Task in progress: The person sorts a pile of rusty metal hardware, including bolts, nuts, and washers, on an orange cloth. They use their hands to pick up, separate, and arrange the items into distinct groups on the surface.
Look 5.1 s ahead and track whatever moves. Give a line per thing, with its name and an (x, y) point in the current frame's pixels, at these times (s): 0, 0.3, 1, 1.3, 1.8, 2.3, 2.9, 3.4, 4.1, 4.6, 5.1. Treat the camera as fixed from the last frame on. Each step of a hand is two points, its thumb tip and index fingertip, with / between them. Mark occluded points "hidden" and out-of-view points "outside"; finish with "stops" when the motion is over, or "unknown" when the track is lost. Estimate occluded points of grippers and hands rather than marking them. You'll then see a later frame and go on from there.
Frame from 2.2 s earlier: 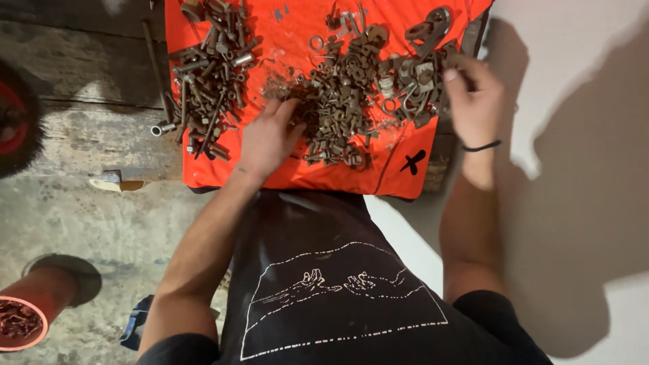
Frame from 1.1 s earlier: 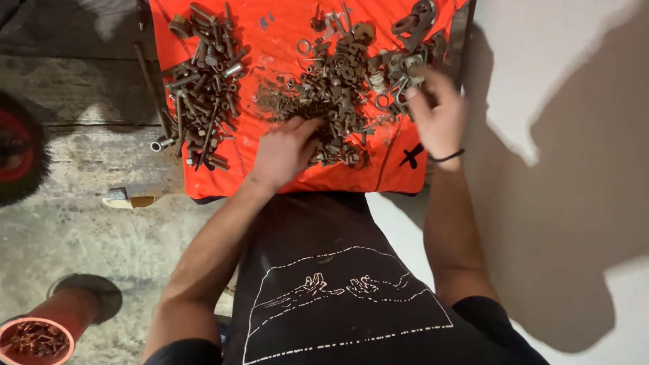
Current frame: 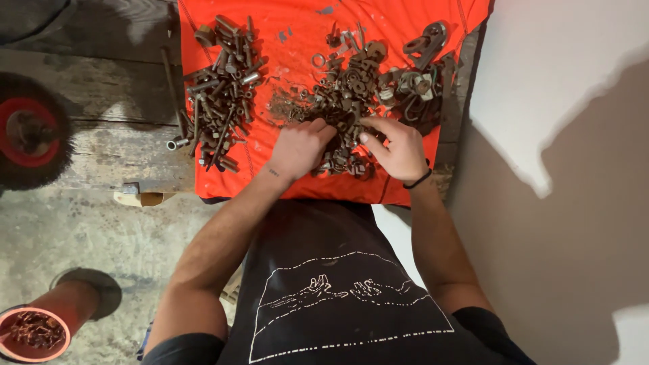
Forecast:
short rusty bolt with nut: hidden (343, 155) (346, 201) (344, 201) (339, 214) (340, 217) (346, 223) (350, 226) (335, 207) (328, 199) (335, 190)
left hand: (320, 145)/(328, 137) (333, 156)/(335, 150) (337, 213)/(331, 197) (331, 210)/(330, 203) (335, 232)/(335, 204) (334, 229)/(333, 215) (337, 236)/(332, 227) (335, 237)/(337, 232) (324, 213)/(320, 203) (320, 202)/(323, 193) (331, 202)/(327, 192)
right hand: (362, 136)/(363, 120) (358, 152)/(358, 136) (349, 207)/(355, 190) (348, 207)/(353, 189) (344, 213)/(349, 215) (342, 218)/(351, 214) (340, 218)/(354, 220) (337, 228)/(357, 225) (348, 211)/(363, 206) (367, 217)/(361, 147) (343, 193)/(347, 179)

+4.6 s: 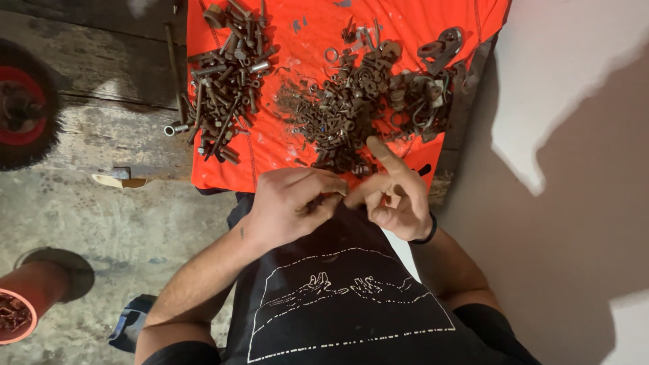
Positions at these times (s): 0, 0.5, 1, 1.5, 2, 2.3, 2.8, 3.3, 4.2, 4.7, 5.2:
short rusty bolt with nut: (342, 195) (344, 186) (302, 147) hidden hidden hidden hidden hidden hidden hidden hidden
left hand: (332, 197)/(338, 187) (339, 197)/(337, 187) (306, 155)/(306, 143) (282, 156)/(279, 145) (292, 89)/(296, 80) (294, 119)/(292, 108) (290, 183)/(288, 177) (296, 181)/(301, 171) (292, 156)/(292, 144) (296, 117)/(299, 108) (240, 96)/(243, 91)
right hand: (378, 215)/(375, 145) (351, 189)/(356, 176) (382, 164)/(386, 157) (331, 188)/(331, 181) (335, 192)/(339, 184) (337, 194)/(338, 186) (330, 151)/(332, 147) (323, 98)/(321, 92) (320, 119)/(319, 112) (318, 121)/(320, 112) (341, 85)/(341, 78)

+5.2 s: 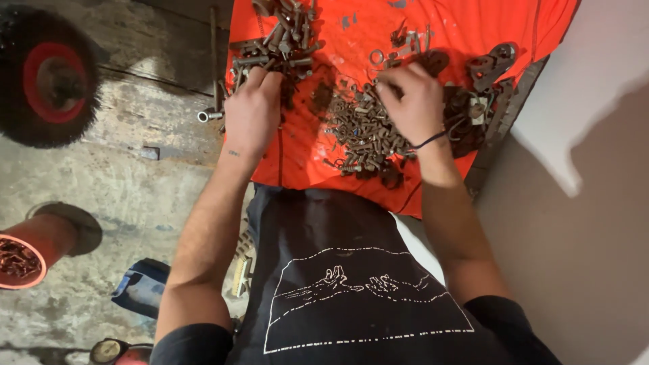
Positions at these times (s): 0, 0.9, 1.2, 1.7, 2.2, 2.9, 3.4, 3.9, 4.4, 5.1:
thin rusty nail: hidden (390, 101) (392, 122) hidden hidden hidden hidden hidden hidden hidden
rusty bolt with washer: hidden hidden hidden hidden hidden (342, 106) (353, 150) (356, 168) (448, 138) (370, 166)
left hand: (276, 88)/(279, 84) (319, 132)/(323, 126) (354, 132)/(354, 121) (389, 87)/(392, 68) (357, 55)/(361, 33) (334, 126)/(338, 113) (349, 159)/(350, 148) (348, 176)/(347, 164) (370, 163)/(374, 151) (357, 179)/(363, 160)
right hand: (377, 86)/(378, 78) (402, 94)/(397, 94) (409, 125)/(409, 121) (449, 149)/(455, 131) (428, 131)/(432, 113) (357, 109)/(358, 96) (361, 161)/(366, 142) (371, 173)/(376, 160) (458, 141)/(463, 125) (384, 173)/(387, 160)

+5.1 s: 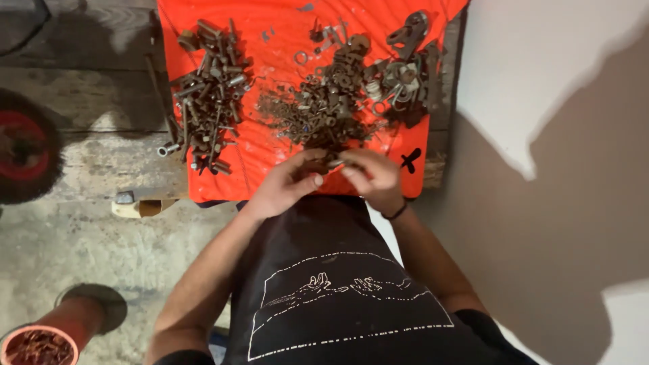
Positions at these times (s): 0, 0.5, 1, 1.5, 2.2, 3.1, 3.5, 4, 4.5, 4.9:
rusty bolt with washer: (334, 161) (235, 144) hidden hidden hidden hidden hidden hidden hidden hidden
small dark bolt: hidden hidden hidden (391, 88) (319, 157) (196, 111) hidden hidden hidden hidden
chunky rusty metal fitting: hidden hidden hidden hidden hidden hidden (347, 109) (330, 169) (338, 167) (420, 97)
left hand: (322, 177)/(325, 157) (244, 154)/(244, 143) (208, 96)/(202, 81) (223, 123)/(218, 109) (307, 169)/(310, 156) (202, 118)/(197, 108) (262, 148)/(260, 138) (317, 182)/(317, 151) (324, 183)/(324, 161) (306, 170)/(306, 150)
right hand: (350, 165)/(349, 151) (373, 112)/(375, 104) (394, 110)/(396, 100) (387, 96)/(393, 90) (345, 152)/(342, 149) (331, 118)/(334, 104) (342, 116)/(345, 109) (341, 176)/(349, 168) (339, 174)/(335, 161) (426, 103)/(432, 93)

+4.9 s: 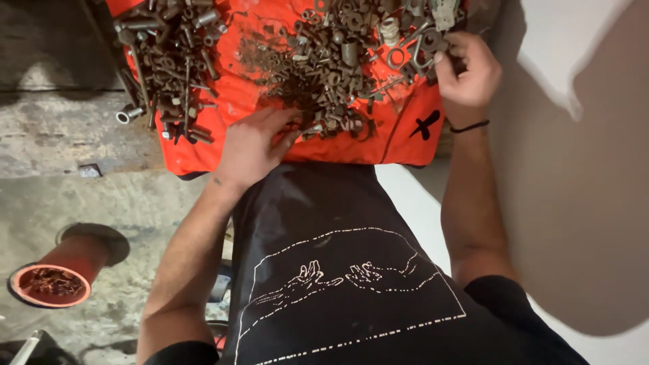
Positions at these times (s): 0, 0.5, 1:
left hand: (295, 136)/(295, 113) (312, 123)/(313, 99) (314, 123)/(318, 106)
right hand: (440, 51)/(449, 38) (357, 99)/(358, 78) (348, 82)/(357, 72)

